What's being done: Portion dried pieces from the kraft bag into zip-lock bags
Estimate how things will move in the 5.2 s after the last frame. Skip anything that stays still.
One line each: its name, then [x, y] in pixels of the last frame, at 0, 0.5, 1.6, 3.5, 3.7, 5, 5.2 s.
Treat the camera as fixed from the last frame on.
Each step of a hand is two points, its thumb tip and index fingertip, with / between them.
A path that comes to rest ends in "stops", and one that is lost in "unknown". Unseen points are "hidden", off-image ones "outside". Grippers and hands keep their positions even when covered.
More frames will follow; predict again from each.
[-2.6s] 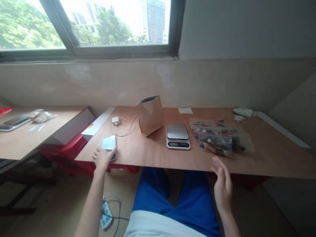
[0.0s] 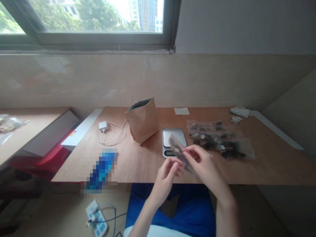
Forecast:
clear zip-lock bag: [181, 153] [156, 157] [151, 148] [152, 152] [151, 151] [152, 146] [152, 146]
handful of dried brown pieces: hidden hidden hidden [154, 148] [155, 144] [145, 106] hidden
left hand: [178, 163]/[182, 166] [160, 155]/[165, 159] [145, 143]/[152, 139] [146, 144]/[152, 143] [144, 142]/[150, 139] stops
right hand: [186, 152]/[184, 154] [163, 159]/[157, 161] [158, 147]/[152, 143] [155, 150]/[151, 144] [155, 146]/[154, 141] [144, 105]/[141, 101] [143, 107]/[139, 106]

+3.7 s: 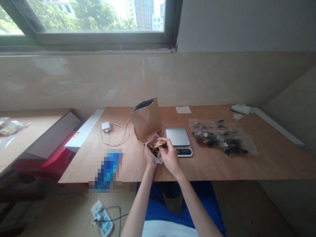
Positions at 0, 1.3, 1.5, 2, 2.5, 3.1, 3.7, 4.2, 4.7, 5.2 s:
handful of dried brown pieces: [160, 144] [148, 106] hidden hidden hidden hidden hidden hidden hidden hidden
right hand: [160, 146]/[158, 140] [147, 105]/[145, 101] [147, 107]/[143, 106] [146, 109]/[143, 101] [159, 134]/[152, 136] [157, 158]/[151, 142] [158, 155]/[152, 145] [159, 155]/[152, 147] [156, 152]/[151, 147] [159, 151]/[152, 148]

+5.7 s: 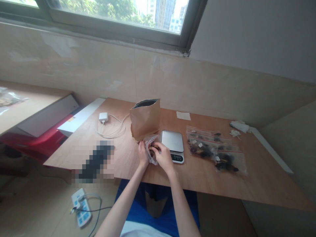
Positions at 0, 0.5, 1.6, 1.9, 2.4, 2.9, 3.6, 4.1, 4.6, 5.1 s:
clear zip-lock bag: [152, 149] [152, 149] [154, 149] [154, 149] [154, 150] [154, 150] [154, 154] [158, 154] [159, 154] [155, 153]
handful of dried brown pieces: [153, 151] [157, 148] [146, 102] [143, 106] hidden hidden hidden hidden hidden hidden
right hand: [153, 147]/[150, 146] [155, 150]/[152, 148] [148, 104]/[144, 103] [147, 106]/[143, 106] [169, 132]/[165, 131] [152, 154]/[150, 147] [153, 155]/[152, 151] [153, 157]/[152, 149] stops

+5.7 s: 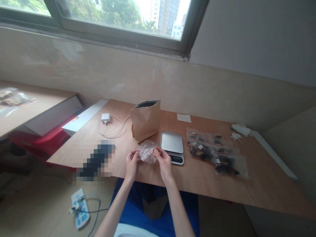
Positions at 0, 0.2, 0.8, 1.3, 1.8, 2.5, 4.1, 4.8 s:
clear zip-lock bag: [147, 152] [144, 150] [145, 148] [146, 148] [146, 149] [147, 150] [144, 159] [151, 158]
small dried tan piece: [155, 152] [154, 150] [159, 109] [147, 102] hidden hidden hidden hidden
left hand: [139, 151]/[139, 151] [134, 149]/[135, 150] [135, 150]/[137, 151] [135, 150]/[137, 150] [135, 150]/[137, 150] [134, 149]/[137, 150] [139, 147]/[134, 144] [146, 157]/[150, 148]
right hand: [155, 151]/[155, 147] [157, 150]/[157, 147] [164, 109]/[164, 105] [146, 101]/[144, 97] [145, 108]/[142, 110] [158, 151]/[153, 153] [166, 163]/[165, 156] [192, 156]/[197, 149]

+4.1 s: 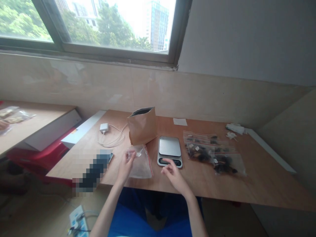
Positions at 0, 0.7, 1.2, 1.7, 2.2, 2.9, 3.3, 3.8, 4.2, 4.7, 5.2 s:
clear zip-lock bag: [139, 162] [146, 161] [147, 160] [150, 159] stops
clear zip-lock bag: [198, 152] [199, 154] [199, 155] [195, 155] [157, 155] [154, 161] [155, 163] [153, 160] [152, 162] [146, 156] [146, 159]
left hand: [137, 154]/[132, 152] [145, 164]/[149, 154] [150, 166]/[151, 156] [149, 157]/[151, 154] [155, 152]/[152, 160] [150, 156]/[152, 158] [156, 157]/[153, 163] [140, 152]/[139, 162] [144, 156]/[148, 159] [136, 149]/[143, 148] [140, 151]/[144, 149]
right hand: [164, 167]/[163, 161] [190, 158]/[194, 151] [189, 158]/[192, 155] [190, 159]/[195, 159] [162, 171]/[156, 170] [152, 158]/[154, 168] [155, 157]/[156, 167] [172, 151]/[175, 160] [168, 153]/[161, 159] [156, 152]/[149, 149] [144, 152]/[146, 145]

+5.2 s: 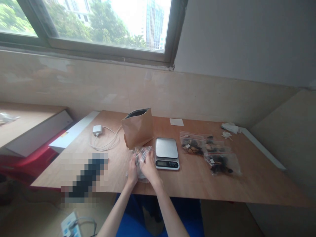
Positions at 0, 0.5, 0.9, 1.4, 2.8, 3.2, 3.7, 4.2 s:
handful of dried brown pieces: hidden hidden hidden hidden [152, 155] [154, 156] [158, 154] [160, 153]
left hand: [136, 154]/[141, 151] [138, 158]/[141, 154] [139, 157]/[141, 153] [140, 158]/[142, 154] [132, 154]/[138, 155] stops
right hand: [140, 155]/[142, 148] [138, 160]/[140, 153] [141, 161]/[139, 151] [140, 161]/[138, 151] [154, 151]/[153, 149] [156, 151]/[156, 149] [159, 152]/[160, 150] [160, 146]/[161, 146]

